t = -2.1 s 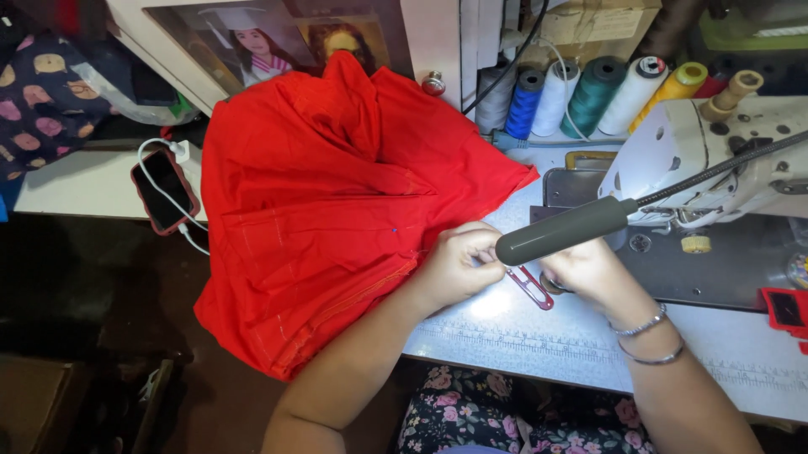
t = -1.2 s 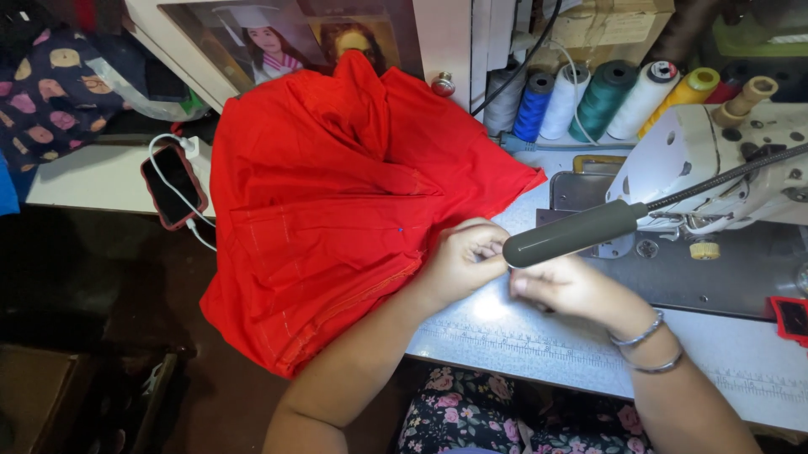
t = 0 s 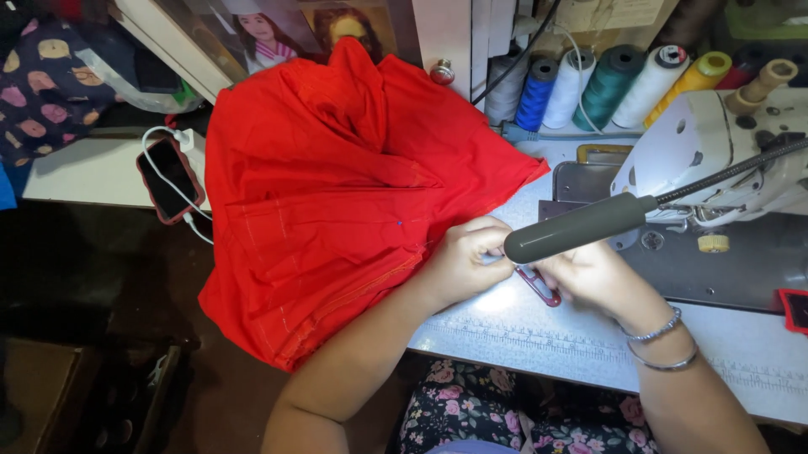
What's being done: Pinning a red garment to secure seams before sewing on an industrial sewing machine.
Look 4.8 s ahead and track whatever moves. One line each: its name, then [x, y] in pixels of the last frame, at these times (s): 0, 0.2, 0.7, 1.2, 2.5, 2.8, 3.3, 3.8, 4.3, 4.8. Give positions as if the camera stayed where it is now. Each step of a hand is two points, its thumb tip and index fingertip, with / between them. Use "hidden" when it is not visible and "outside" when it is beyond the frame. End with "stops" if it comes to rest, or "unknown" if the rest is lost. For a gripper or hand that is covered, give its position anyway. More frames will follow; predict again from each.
right hand: [530, 249]/[528, 271] [515, 277]/[518, 297] [520, 246]/[524, 266] [518, 261]/[516, 275] [511, 270]/[510, 281] [533, 249]/[530, 266] [531, 243]/[540, 278] [525, 259]/[526, 282] [527, 249]/[530, 274] [528, 237]/[541, 282]

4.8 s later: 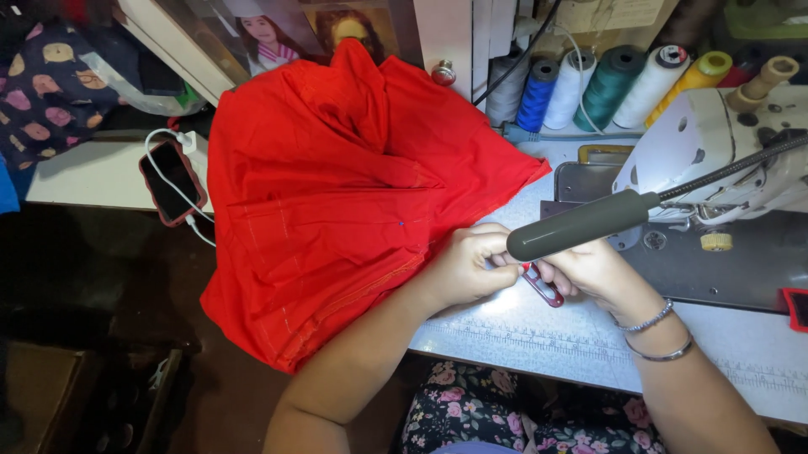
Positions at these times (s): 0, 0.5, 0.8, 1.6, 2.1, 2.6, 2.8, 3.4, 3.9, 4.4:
small bobbin of red thread: [526, 266] [513, 235] hidden hidden [509, 228] [518, 226] [522, 224] [534, 221] [535, 221] hidden
left hand: [517, 267]/[518, 263] [506, 244]/[511, 236] [517, 256]/[524, 245] [514, 254]/[517, 252] [510, 234]/[508, 218] [518, 242]/[515, 216] [514, 243]/[516, 215] [541, 265]/[554, 240] [535, 254]/[539, 265] [525, 256]/[529, 258]
right hand: [528, 238]/[542, 283] [518, 253]/[532, 289] [516, 263]/[524, 290] [529, 256]/[525, 276] [534, 250]/[525, 250] [525, 242]/[517, 234] [523, 248]/[519, 238] [548, 231]/[549, 213] [546, 231]/[547, 209] [538, 231]/[530, 229]

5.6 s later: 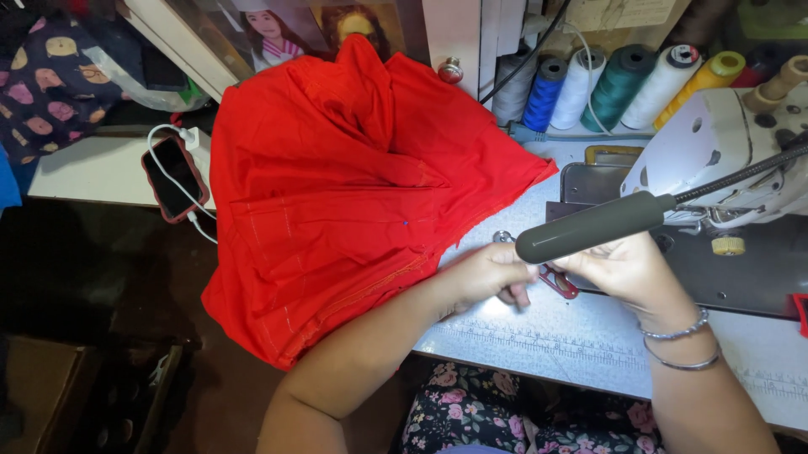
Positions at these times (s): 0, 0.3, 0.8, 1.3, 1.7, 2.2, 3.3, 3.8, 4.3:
left hand: [537, 272]/[540, 278] [537, 275]/[537, 285] [531, 267]/[539, 275] [529, 254]/[524, 267] [524, 249]/[522, 265] [530, 270]/[531, 277] [529, 277]/[531, 286] [536, 278]/[534, 292] [532, 285]/[539, 298]
right hand: [554, 257]/[547, 244] [552, 248]/[546, 239] [554, 246]/[547, 238] [549, 250]/[561, 266] [537, 272]/[540, 268] [537, 257]/[547, 268] [547, 240]/[529, 228] [559, 236]/[541, 225] [546, 231]/[535, 222]

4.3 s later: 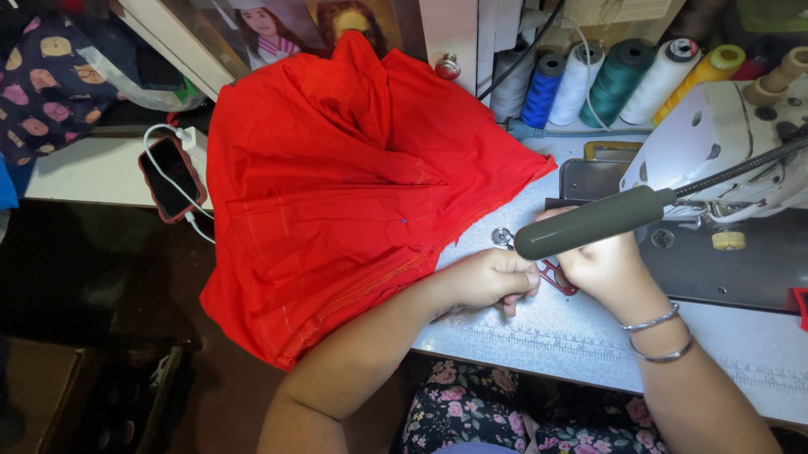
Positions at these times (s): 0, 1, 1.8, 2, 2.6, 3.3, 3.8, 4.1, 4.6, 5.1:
small bobbin of red thread: hidden hidden hidden hidden hidden hidden [510, 220] [512, 235] [552, 252] [596, 270]
left hand: [533, 283]/[541, 296] [531, 269]/[527, 281] [532, 273]/[535, 281] [524, 257]/[532, 262] [524, 245]/[529, 259] [524, 241]/[534, 230] [505, 227]/[507, 210] [511, 237]/[515, 219] [519, 233]/[524, 214] [592, 279]/[602, 259]
right hand: [547, 229]/[536, 220] [544, 250]/[542, 236] [550, 242]/[530, 227] [548, 259]/[542, 235] [545, 251]/[535, 242] [539, 238]/[548, 213] [519, 259]/[505, 253] [527, 242]/[525, 257] [543, 277]/[524, 283] [641, 284]/[622, 261]

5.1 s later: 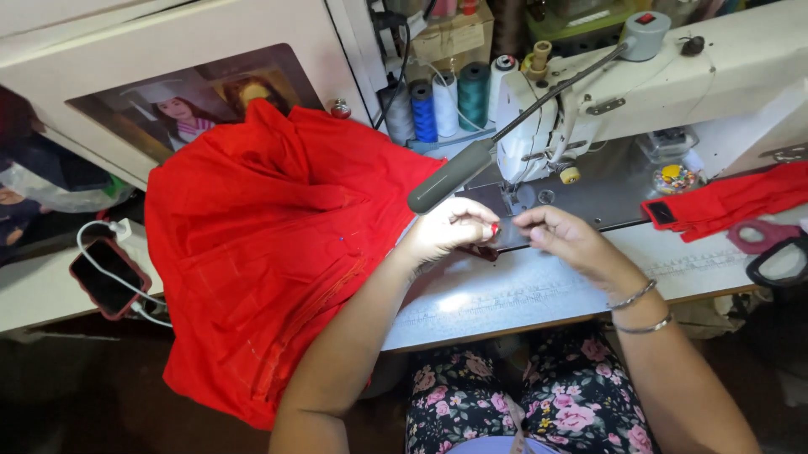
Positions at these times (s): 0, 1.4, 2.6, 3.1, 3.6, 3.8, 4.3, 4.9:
small bobbin of red thread: [494, 228] [490, 240] [490, 237] [490, 237] [491, 246] [487, 235] [488, 246] [481, 226]
left hand: [492, 235]/[495, 219] [481, 244]/[488, 234] [480, 242]/[488, 230] [484, 244]/[492, 230] [484, 251]/[490, 238] [483, 242]/[488, 225] [483, 250]/[488, 236] [475, 231]/[479, 218]
right hand: [532, 230]/[516, 220] [504, 229]/[500, 238] [501, 268]/[494, 278] [506, 250]/[502, 259] [510, 232]/[506, 243] [499, 251]/[500, 267] [505, 224]/[501, 236] [491, 250]/[489, 261]

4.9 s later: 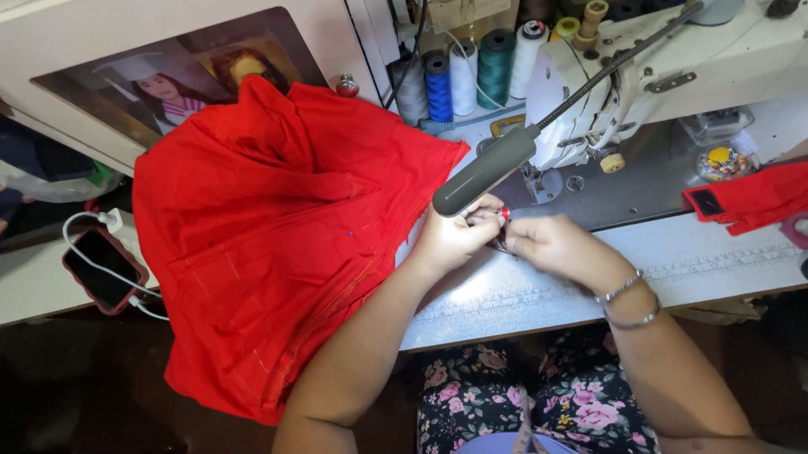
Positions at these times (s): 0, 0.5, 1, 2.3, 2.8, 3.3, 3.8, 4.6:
small bobbin of red thread: [504, 214] [508, 223] [512, 238] [499, 223] [494, 219] [484, 199] [485, 201] [485, 222]
left hand: [498, 220]/[502, 205] [507, 230]/[514, 213] [506, 240]/[512, 228] [494, 230]/[497, 218] [472, 233]/[477, 226] [495, 206]/[484, 203] [492, 212]/[490, 204] [484, 214]/[481, 202]
right hand: [514, 240]/[511, 251] [520, 220]/[514, 233] [527, 215]/[517, 218] [514, 206]/[502, 206] [499, 206]/[498, 215] [489, 225]/[485, 235] [487, 239]/[483, 246] [493, 238]/[493, 250]

